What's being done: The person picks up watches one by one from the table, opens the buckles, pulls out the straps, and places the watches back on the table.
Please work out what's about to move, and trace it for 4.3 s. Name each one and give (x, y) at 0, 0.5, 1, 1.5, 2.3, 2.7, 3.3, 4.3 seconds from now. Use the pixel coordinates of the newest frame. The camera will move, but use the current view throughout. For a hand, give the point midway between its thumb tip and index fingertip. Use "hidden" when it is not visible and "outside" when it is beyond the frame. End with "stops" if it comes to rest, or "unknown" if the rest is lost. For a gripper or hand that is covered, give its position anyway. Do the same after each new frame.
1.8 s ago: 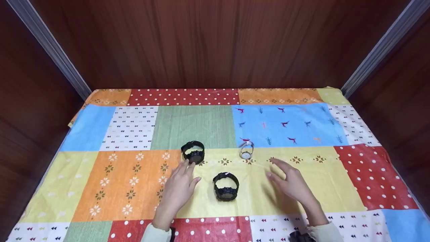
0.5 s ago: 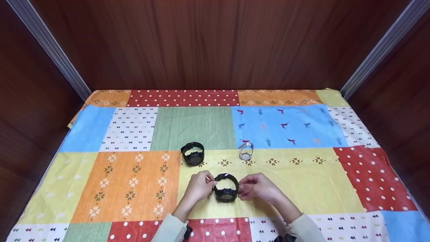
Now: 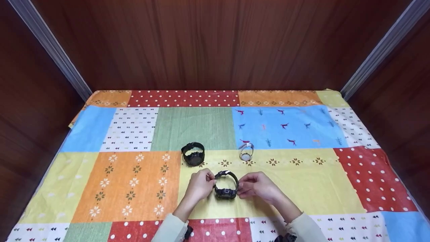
large black digital watch: (226, 188) (228, 175) (230, 169) (230, 170) (232, 171) stops
left hand: (218, 178) (219, 163) (224, 161) (226, 164) (229, 164) (232, 165) (237, 165) (233, 166)
right hand: (241, 183) (244, 169) (245, 165) stops

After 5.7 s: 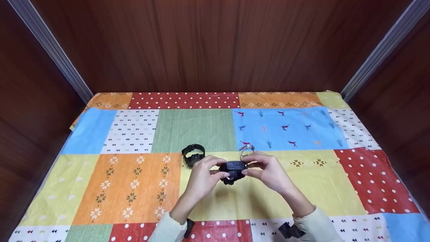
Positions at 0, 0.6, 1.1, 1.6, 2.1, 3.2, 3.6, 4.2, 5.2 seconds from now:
left hand: (232, 165) (232, 167) (230, 167) (234, 171) (232, 171) (234, 169) (240, 166) (243, 166) (237, 166)

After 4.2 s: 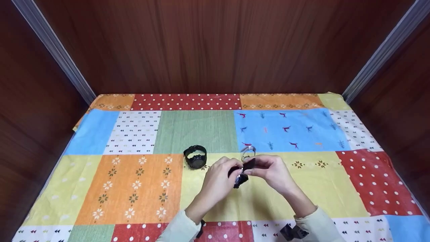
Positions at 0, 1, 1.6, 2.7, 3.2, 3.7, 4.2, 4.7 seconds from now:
left hand: (244, 167) (239, 167) (236, 167) (235, 168) (237, 168) (235, 170) stops

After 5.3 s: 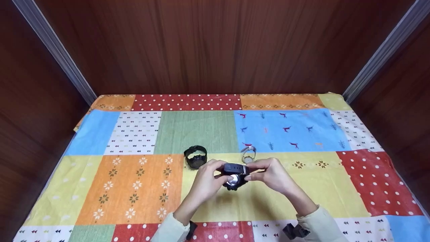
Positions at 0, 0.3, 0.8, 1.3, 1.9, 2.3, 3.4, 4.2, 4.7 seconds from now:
left hand: (235, 170) (236, 170) (236, 169) (236, 169) (236, 167) (235, 166) (232, 163) stops
right hand: (246, 171) (246, 171) (248, 170) (250, 169) (251, 167) (253, 166) (255, 162) stops

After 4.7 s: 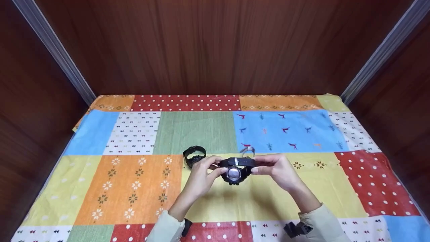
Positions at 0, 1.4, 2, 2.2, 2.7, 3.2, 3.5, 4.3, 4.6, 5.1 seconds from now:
large black digital watch: (235, 171) (235, 174) (235, 172) (235, 173) (233, 172) (231, 170) (228, 170) (226, 165) stops
left hand: (229, 163) (228, 163) (222, 159) (221, 159) (222, 155) (223, 152) (223, 155) (219, 156) (217, 160) (215, 157)
right hand: (253, 163) (254, 162) (257, 159) (259, 160) (252, 158) (248, 155) (244, 158) (243, 161) (243, 161) (250, 153)

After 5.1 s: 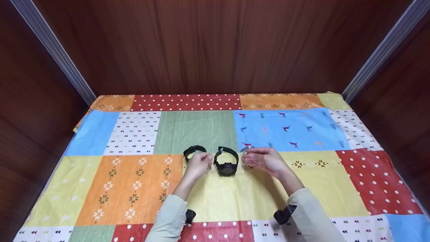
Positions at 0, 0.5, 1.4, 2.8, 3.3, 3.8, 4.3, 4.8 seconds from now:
small silver watch: (248, 151) (248, 151) (248, 151) (250, 157) (253, 162) (254, 164) (256, 159) (250, 153)
left hand: (216, 156) (211, 151) (242, 150) (249, 151) (253, 159) (254, 162) (253, 157) (245, 151)
right hand: (251, 152) (261, 148) (263, 154) (262, 155) (266, 158) (265, 160) (267, 156) (260, 151)

